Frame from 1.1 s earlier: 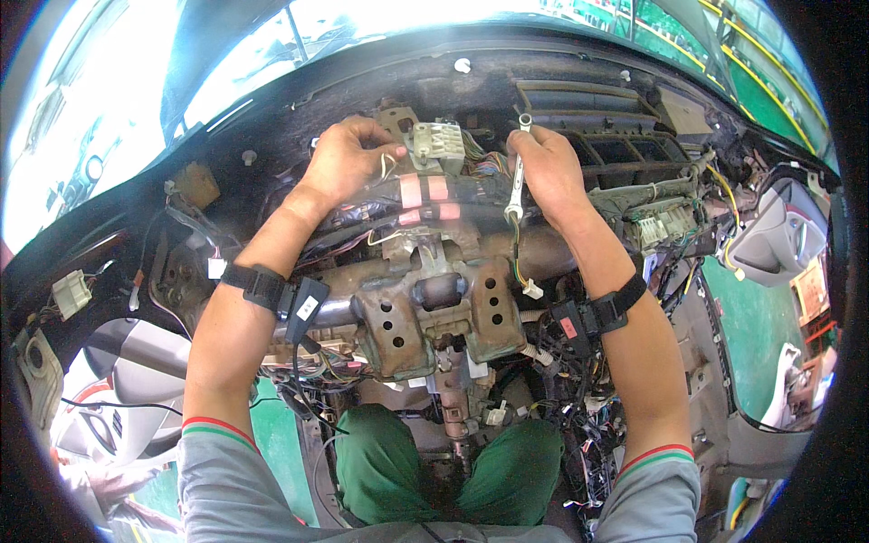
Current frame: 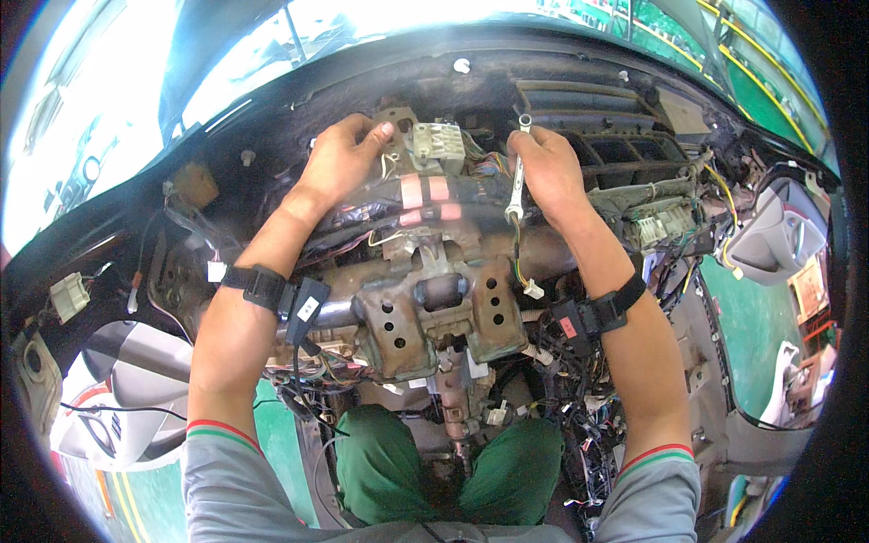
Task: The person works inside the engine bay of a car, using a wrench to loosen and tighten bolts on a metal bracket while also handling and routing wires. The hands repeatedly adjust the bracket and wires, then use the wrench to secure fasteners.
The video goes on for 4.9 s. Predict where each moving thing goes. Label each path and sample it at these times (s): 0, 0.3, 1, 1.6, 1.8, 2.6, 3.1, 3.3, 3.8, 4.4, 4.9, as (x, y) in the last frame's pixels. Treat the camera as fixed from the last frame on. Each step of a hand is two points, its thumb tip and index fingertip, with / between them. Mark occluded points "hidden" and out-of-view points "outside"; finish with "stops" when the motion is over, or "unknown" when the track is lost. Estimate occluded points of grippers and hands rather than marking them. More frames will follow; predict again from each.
silver combination wrench: (519, 171) (518, 171) (433, 134) (413, 142) (415, 144) (432, 128) stops
left hand: (388, 129)/(375, 139) (377, 121)/(378, 147) (368, 113)/(381, 133) (367, 111)/(383, 131) (365, 107)/(386, 129) (401, 153)/(399, 148) (402, 154)/(393, 146) (399, 155)/(386, 149) (401, 156)/(403, 147) (401, 154)/(394, 149) (400, 156)/(401, 145)
right hand: (518, 137)/(513, 161) (514, 137)/(515, 161) (427, 142)/(432, 129) (400, 156)/(403, 145) (403, 156)/(404, 142) (418, 137)/(429, 100) (414, 141)/(426, 108) (414, 140)/(427, 108) (426, 138)/(430, 102) stops

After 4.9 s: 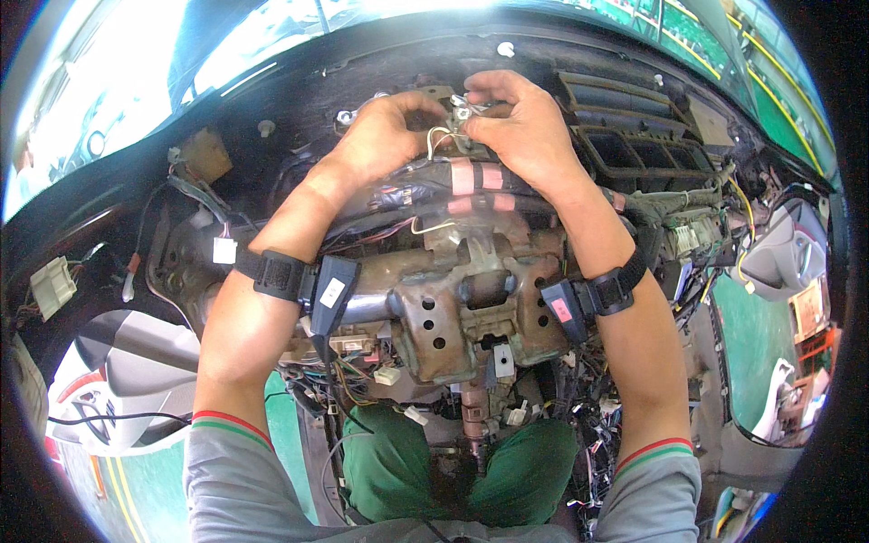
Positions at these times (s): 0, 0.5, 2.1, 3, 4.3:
left hand: (438, 137)/(439, 126) (436, 139)/(437, 129) (438, 140)/(441, 128) (437, 140)/(439, 128) (437, 134)/(435, 104)

